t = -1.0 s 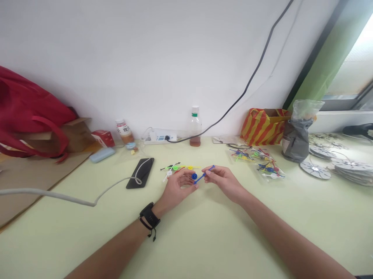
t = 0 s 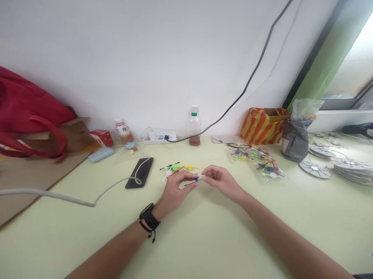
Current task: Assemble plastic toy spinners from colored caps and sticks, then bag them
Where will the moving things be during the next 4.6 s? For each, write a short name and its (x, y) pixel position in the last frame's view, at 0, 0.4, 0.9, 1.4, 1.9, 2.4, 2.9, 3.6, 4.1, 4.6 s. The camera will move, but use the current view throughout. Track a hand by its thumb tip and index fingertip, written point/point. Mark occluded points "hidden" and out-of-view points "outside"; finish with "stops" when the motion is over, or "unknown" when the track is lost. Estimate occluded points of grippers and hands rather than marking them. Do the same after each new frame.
blue round cap: (196, 180) (197, 181) (201, 184) (196, 178) (197, 178) (201, 179) (205, 180) (202, 181) (206, 184) (210, 191)
blue arrow stick: (197, 179) (199, 181) (201, 185) (198, 178) (199, 178) (202, 179) (205, 180) (202, 181) (206, 184) (211, 190)
red arrow spinner: (176, 173) (176, 173) (176, 173) (176, 173) (176, 173) (176, 173) (178, 174) (188, 185) (184, 190) (183, 191)
green arrow spinner: (175, 168) (175, 168) (175, 168) (175, 168) (175, 168) (175, 168) (183, 173) (193, 180) (190, 188) (190, 187)
yellow arrow spinner: (189, 167) (189, 167) (189, 167) (189, 167) (189, 167) (189, 167) (189, 167) (199, 177) (203, 180) (205, 181)
black arrow spinner: (170, 166) (170, 166) (170, 166) (170, 166) (170, 166) (170, 166) (172, 167) (197, 175) (198, 180) (197, 180)
white arrow spinner: (169, 173) (169, 173) (169, 173) (169, 173) (169, 173) (169, 173) (177, 176) (188, 182) stops
left hand: (199, 184)/(198, 179) (199, 186)/(197, 184) (202, 189)/(202, 185) (197, 181)/(196, 175) (197, 182)/(195, 177) (201, 187)/(199, 176) (185, 176)/(183, 165) (197, 186)/(202, 173) (199, 189)/(198, 170) (204, 196)/(206, 172)
right hand: (203, 179)/(203, 177) (203, 180)/(202, 177) (204, 178)/(201, 175) (206, 174)/(201, 164) (206, 174)/(209, 183) (201, 178)/(202, 181) (206, 182)/(202, 177) (203, 184)/(196, 172) (203, 188)/(197, 175) (208, 194)/(201, 178)

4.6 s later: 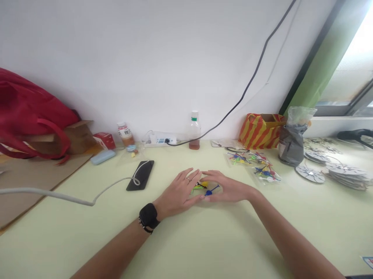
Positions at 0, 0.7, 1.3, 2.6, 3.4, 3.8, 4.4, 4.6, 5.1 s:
small clear plastic bag: hidden (235, 152) (230, 137) (202, 169) (204, 169) (196, 161) (196, 152) (195, 148) (196, 152)
left hand: (203, 198)/(205, 175) (199, 166)/(199, 163) (194, 160)/(195, 155) (189, 151)/(190, 154) (193, 151)/(193, 158) (187, 149)/(186, 152) (185, 148)/(187, 148) (187, 151)/(186, 150) (184, 145)/(194, 145)
right hand: (207, 197)/(200, 180) (229, 153)/(231, 150) (232, 143)/(231, 140) (203, 156)/(205, 158) (198, 156)/(198, 156) (208, 159)/(202, 150) (203, 145)/(206, 151) (202, 147)/(206, 150) (208, 144)/(196, 151)

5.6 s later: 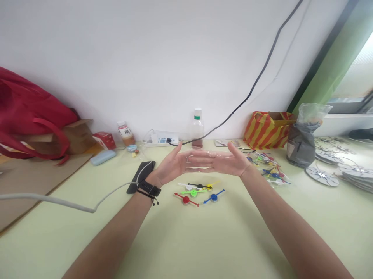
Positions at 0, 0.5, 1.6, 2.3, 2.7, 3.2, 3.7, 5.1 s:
black arrow spinner: (200, 185) (200, 185) hidden (219, 184) (219, 183) (219, 183) (219, 183) (192, 171)
white arrow spinner: (189, 187) (189, 187) (188, 187) (209, 171) (212, 158) (207, 159) (187, 176) (188, 177)
small clear plastic bag: (201, 160) (197, 155) (186, 159) (188, 161) (190, 162) (193, 165) (189, 170) (189, 172)
left hand: (184, 140)/(204, 155) (199, 158)/(196, 137) (192, 161)/(183, 152) (194, 167)/(186, 152) (195, 168)/(188, 152) (203, 174)/(201, 155) (199, 168)/(202, 162) (198, 165)/(205, 163)
right hand: (228, 141)/(193, 154) (213, 138)/(193, 146) (195, 188)/(192, 191) (213, 178)/(211, 176) (213, 162)/(214, 163) (209, 154)/(213, 153) (213, 157)/(215, 160) (200, 158)/(203, 158)

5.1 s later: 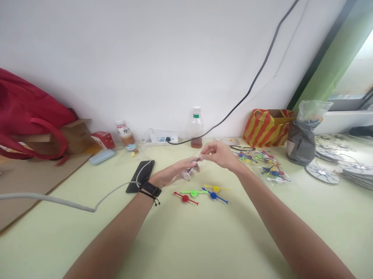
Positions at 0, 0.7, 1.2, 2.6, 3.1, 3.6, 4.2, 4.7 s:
yellow arrow spinner: (216, 188) (216, 188) (216, 188) (212, 143) (209, 153) (210, 157) (204, 162) (201, 161)
black arrow spinner: (191, 170) (192, 168) (188, 160) (191, 162) (192, 163) (192, 163) (199, 167) (200, 166)
small clear plastic bag: (188, 170) (191, 169) (194, 158) (196, 160) (197, 161) (198, 162) (199, 165) (199, 166)
left hand: (197, 164)/(204, 162) (190, 155)/(200, 166) (192, 158)/(189, 155) (199, 165)/(196, 161) (200, 167)/(197, 160) (200, 169)/(197, 159) (196, 164)/(200, 161) (197, 164)/(201, 157)
right hand: (199, 157)/(202, 157) (210, 152)/(208, 153) (226, 190)/(225, 186) (219, 140)/(215, 141) (218, 149)/(214, 151) (217, 152)/(215, 146) (214, 148)/(214, 147) (201, 155)/(200, 156)

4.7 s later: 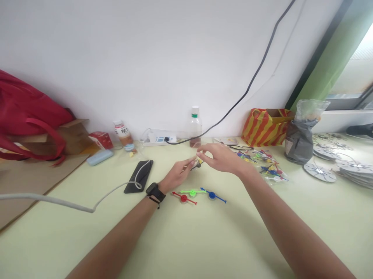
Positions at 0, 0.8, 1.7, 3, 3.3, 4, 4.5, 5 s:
yellow arrow spinner: (199, 160) (201, 156) (196, 154) (189, 161) (192, 159) (195, 166) (191, 168) (192, 169)
black arrow spinner: (198, 165) (194, 164) (197, 167) (194, 165) (193, 166) (198, 169) (195, 170) (193, 172)
left hand: (195, 163)/(199, 157) (191, 157)/(196, 153) (191, 157)/(197, 153) (193, 168)/(191, 152) (185, 162)/(185, 148) (196, 172)/(189, 152) (200, 176)/(200, 167) (201, 177)/(200, 168)
right hand: (200, 154)/(198, 155) (203, 149)/(205, 155) (206, 150)/(201, 153) (200, 148)/(198, 151) (201, 152)/(200, 156) (200, 152)/(198, 155) (194, 167)/(194, 162) (201, 169)/(203, 172)

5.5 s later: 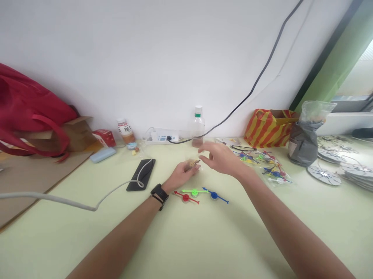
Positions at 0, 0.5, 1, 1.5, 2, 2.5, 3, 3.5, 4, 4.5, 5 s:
green arrow spinner: (195, 192) (195, 192) (195, 192) (195, 192) (195, 192) (195, 192) (194, 192) (203, 150) (203, 151) (197, 154) (201, 160)
black arrow spinner: (195, 164) (189, 165) (186, 163) (186, 164) (191, 168) hidden hidden hidden hidden hidden hidden
white arrow spinner: hidden (192, 169) (192, 161) (191, 164) hidden hidden hidden hidden hidden hidden hidden
small clear plastic bag: (193, 167) (192, 168) (187, 158) (187, 160) (192, 165) (195, 163) (192, 164) (195, 167) stops
left hand: (200, 168)/(200, 167) (191, 158)/(195, 160) (186, 155)/(189, 153) (186, 154)/(189, 153) (192, 159)/(195, 157) (197, 168)/(197, 158) (199, 169)/(196, 158) (202, 174)/(201, 164) (203, 175)/(202, 164) (203, 174)/(200, 164) (202, 174)/(200, 168)
right hand: (204, 156)/(200, 154) (197, 166)/(202, 170) (200, 164)/(202, 169) (199, 167)/(199, 168) (200, 160)/(201, 160) (202, 160)/(203, 156) (203, 193)/(207, 193) (210, 148)/(205, 151) (205, 146)/(201, 147) (200, 146)/(197, 149) (205, 148)/(207, 155)

